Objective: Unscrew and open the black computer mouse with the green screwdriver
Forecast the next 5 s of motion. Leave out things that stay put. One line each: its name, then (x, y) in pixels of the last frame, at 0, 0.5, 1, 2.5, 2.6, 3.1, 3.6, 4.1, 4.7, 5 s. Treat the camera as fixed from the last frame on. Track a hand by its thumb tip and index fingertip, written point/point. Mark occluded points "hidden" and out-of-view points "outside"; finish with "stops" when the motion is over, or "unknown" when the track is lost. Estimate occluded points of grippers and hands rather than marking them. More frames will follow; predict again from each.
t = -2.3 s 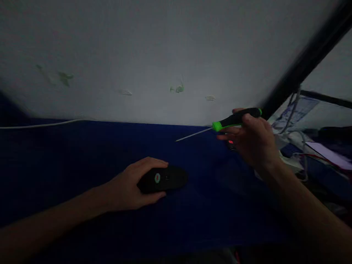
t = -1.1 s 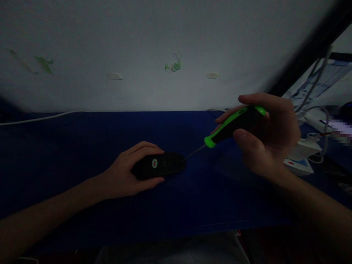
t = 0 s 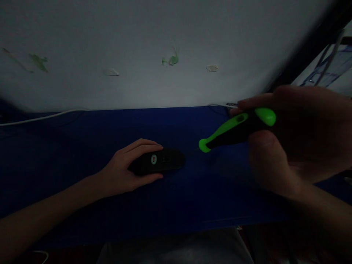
green and black screwdriver: (231, 133) (233, 135) (233, 132) (235, 134) (234, 132) (231, 127) (225, 132) (222, 131) stops
right hand: (247, 133)/(272, 88) (248, 139)/(267, 101) (261, 129)/(273, 96) (225, 136)/(277, 110) (226, 133)/(268, 104) unknown

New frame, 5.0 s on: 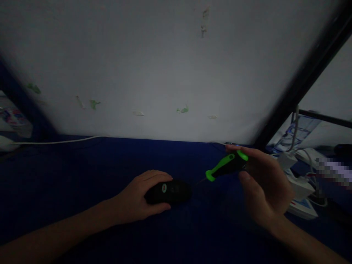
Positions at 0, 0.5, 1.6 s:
green and black screwdriver: (222, 169) (223, 171) (245, 159)
right hand: (232, 170)/(243, 150) (232, 171)/(248, 154) (239, 165)/(281, 148)

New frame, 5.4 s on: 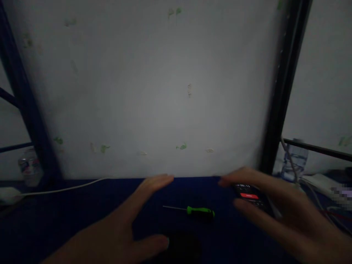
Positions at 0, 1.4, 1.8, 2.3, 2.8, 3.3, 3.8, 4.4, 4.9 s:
black computer mouse body: (177, 247) (181, 262) (179, 255) (175, 254) (175, 254) (177, 250) (176, 258) (179, 262) outside
black mouse top shell: hidden hidden hidden hidden outside (178, 257) (177, 258) (181, 262) outside
right hand: (242, 205)/(231, 179) outside (223, 238)/(219, 237) (225, 230)/(223, 232) outside/(196, 244) (204, 263)/(196, 243) (203, 259)/(195, 248) outside/(188, 246) outside

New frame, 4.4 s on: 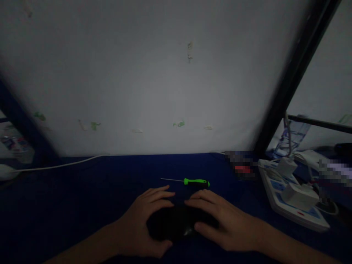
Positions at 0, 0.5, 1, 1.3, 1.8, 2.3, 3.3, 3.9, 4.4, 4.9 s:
black computer mouse body: (175, 223) (178, 228) (179, 228) (179, 228) (179, 228) (178, 230) (180, 227) stops
black mouse top shell: (177, 221) (180, 224) (182, 224) (182, 224) (184, 224) (186, 223) (211, 173) (211, 173) (208, 175) (208, 175)
left hand: (162, 245)/(175, 208) (168, 254)/(181, 211) (169, 255)/(181, 211) (168, 255)/(180, 212) (169, 255)/(179, 212) (169, 257)/(180, 215) (172, 257)/(180, 210) (164, 227)/(175, 212) (164, 226)/(169, 226) (166, 229)/(168, 230)
right hand: (197, 233)/(183, 209) (191, 255)/(174, 231) (191, 253)/(177, 231) (192, 253)/(178, 231) (193, 253)/(179, 233) (195, 251)/(182, 234) (210, 175)/(207, 165) (211, 177)/(207, 165) (208, 195)/(201, 191) (205, 257)/(199, 242)

